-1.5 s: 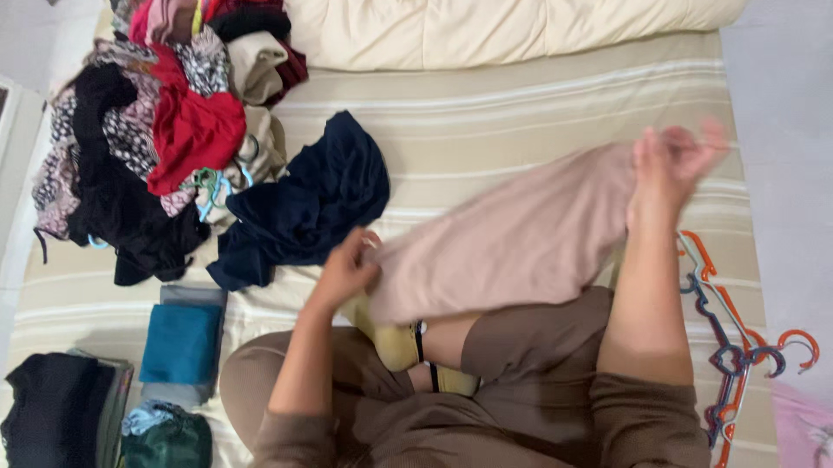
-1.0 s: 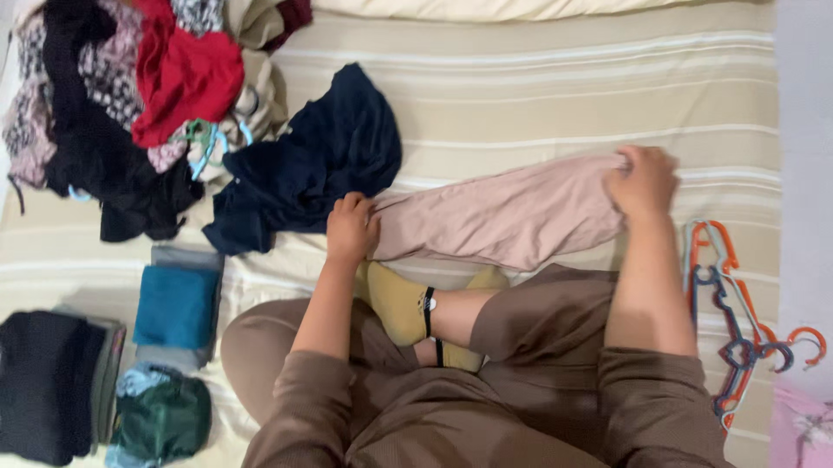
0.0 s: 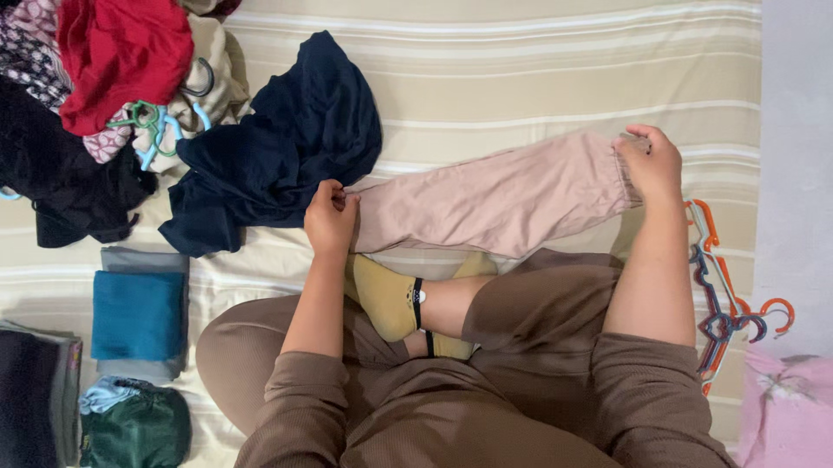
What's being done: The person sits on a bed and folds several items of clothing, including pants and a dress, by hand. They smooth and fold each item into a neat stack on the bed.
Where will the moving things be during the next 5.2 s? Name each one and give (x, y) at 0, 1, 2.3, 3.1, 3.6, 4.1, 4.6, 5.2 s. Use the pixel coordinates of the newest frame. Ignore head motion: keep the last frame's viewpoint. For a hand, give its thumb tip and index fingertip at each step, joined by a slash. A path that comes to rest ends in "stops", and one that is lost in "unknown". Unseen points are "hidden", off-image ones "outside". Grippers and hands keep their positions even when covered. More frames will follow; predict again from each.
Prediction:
light pink pants: (497, 199) (501, 199) (487, 203) (608, 152) (508, 301) (507, 141) (507, 160) (510, 154)
left hand: (356, 197)/(340, 189) (344, 222)/(341, 216) (361, 187)/(363, 178) (200, 240)/(210, 231) (287, 315)/(300, 302) (357, 230)/(366, 226) (383, 253)/(387, 233) (434, 213)/(408, 167)
right hand: (623, 147)/(633, 131) (664, 186)/(672, 177) (597, 176)/(598, 158) (627, 233)/(617, 208) (665, 275)/(650, 248) (670, 137)/(675, 135) (623, 166)/(613, 161) (545, 146)/(569, 99)

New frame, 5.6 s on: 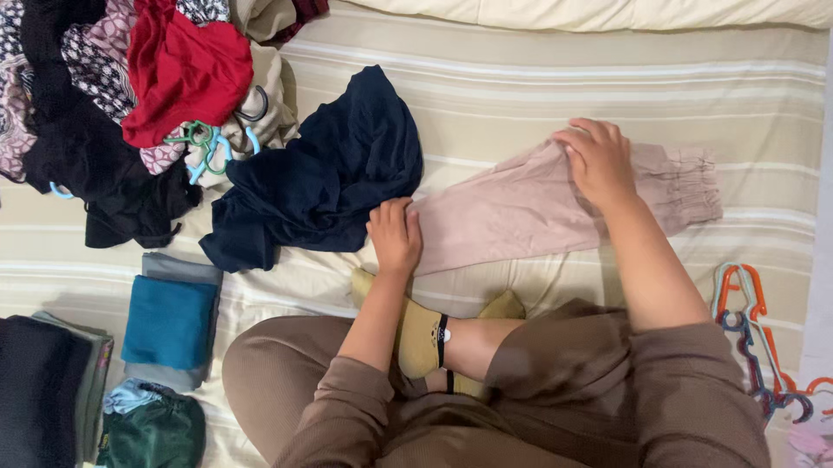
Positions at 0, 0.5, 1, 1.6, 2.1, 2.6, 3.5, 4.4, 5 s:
light pink pants: (553, 202) (554, 200) (572, 196) (573, 191) (585, 194) (563, 198) (563, 199) (579, 197) (566, 208)
left hand: (415, 217)/(410, 201) (406, 213)/(403, 211) (468, 225)/(462, 199) (488, 245)/(458, 186) (539, 243)/(531, 195) (628, 237)/(650, 203) (618, 243)/(642, 211) (487, 225)/(477, 159) (523, 259)/(518, 214)
right hand: (570, 154)/(559, 145) (547, 138)/(549, 138) (505, 189)/(508, 167) (608, 193)/(641, 148) (607, 211)/(629, 170) (686, 177)/(728, 166) (673, 192)/(719, 154) (602, 205)/(633, 162) (523, 234)/(531, 193)

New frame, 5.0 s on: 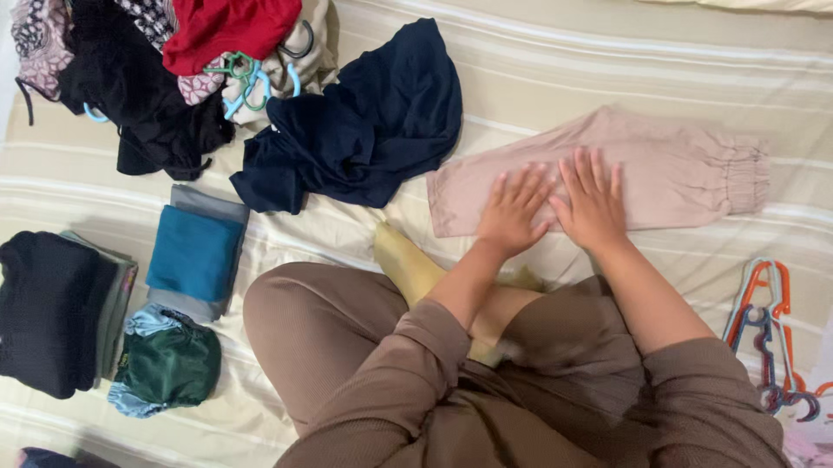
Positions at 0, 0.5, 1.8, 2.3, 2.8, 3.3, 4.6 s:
light pink pants: (601, 169) (583, 160) (617, 213) (646, 188) (654, 185) (665, 192) (676, 183)
left hand: (549, 219)/(550, 172) (458, 196)/(451, 152) (551, 213)/(558, 214) (551, 180)/(547, 181) (572, 179)/(568, 178) (619, 160)/(610, 153) (611, 156)/(606, 147)
right hand: (553, 193)/(566, 151) (587, 176)/(620, 131) (486, 290)/(468, 264) (625, 210)/(616, 197) (651, 203)/(647, 191) (737, 194)/(754, 184) (759, 185)/(771, 186)

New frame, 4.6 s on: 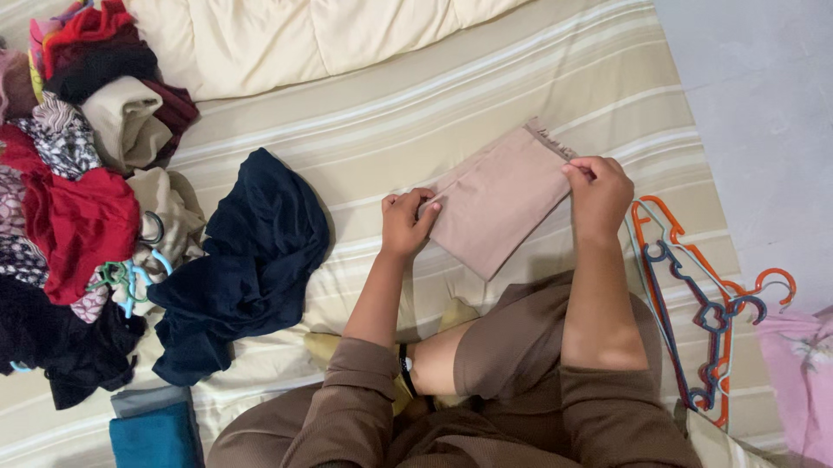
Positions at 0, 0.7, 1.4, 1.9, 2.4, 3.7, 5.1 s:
light pink pants: (501, 199) (488, 206) (481, 202) (473, 210) (480, 213) (482, 208) (489, 211)
left hand: (437, 205)/(432, 198) (438, 214)/(425, 201) (491, 253)/(446, 200) (410, 226)/(403, 197) (423, 245)/(420, 223) (481, 270)/(437, 204) (487, 284)/(437, 210)
right hand: (564, 168)/(573, 164) (529, 132)/(537, 130) (493, 188)/(499, 136) (495, 181)/(504, 129) (497, 182)/(505, 132) (501, 180)/(511, 129) (506, 175)/(528, 130)

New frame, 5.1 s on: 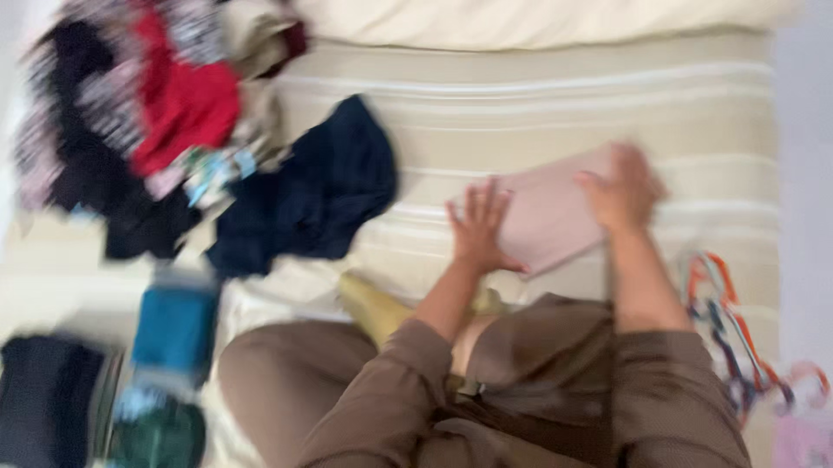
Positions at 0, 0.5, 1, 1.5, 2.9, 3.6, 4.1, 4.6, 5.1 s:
light pink pants: (553, 208) (419, 228) (247, 254) (144, 428) (170, 387) (211, 308) (538, 171) (548, 172) (544, 165)
left hand: (527, 273)/(507, 189) (473, 298)/(464, 260) (238, 309)/(258, 280) outside (186, 378)/(137, 364) (194, 363)/(151, 342) (377, 289)/(356, 248) (428, 272)/(421, 239) (427, 269)/(422, 243)

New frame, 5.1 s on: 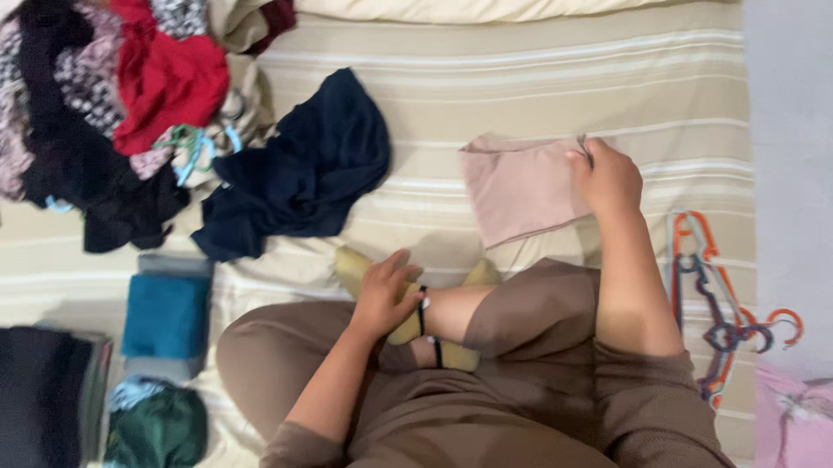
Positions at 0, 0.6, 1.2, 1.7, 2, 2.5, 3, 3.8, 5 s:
light pink pants: (531, 186) (491, 199) (502, 199) (504, 192) (507, 196) (510, 193) (514, 196) (574, 190) (568, 194)
left hand: (417, 294)/(411, 267) (371, 251)/(362, 238) (434, 279)/(419, 235) (420, 236)/(409, 193) (406, 211)/(414, 185) (425, 241)/(415, 201) (437, 254)/(413, 202) (570, 230)/(564, 188) (558, 245)/(527, 170)
right hand: (567, 152)/(583, 147) (366, 221)/(365, 216) (407, 227)/(420, 202) (440, 212)/(445, 195) (429, 220)/(439, 196) (434, 219)/(435, 191) (429, 237)/(443, 189) (610, 182)/(602, 177) (598, 177)/(625, 145)

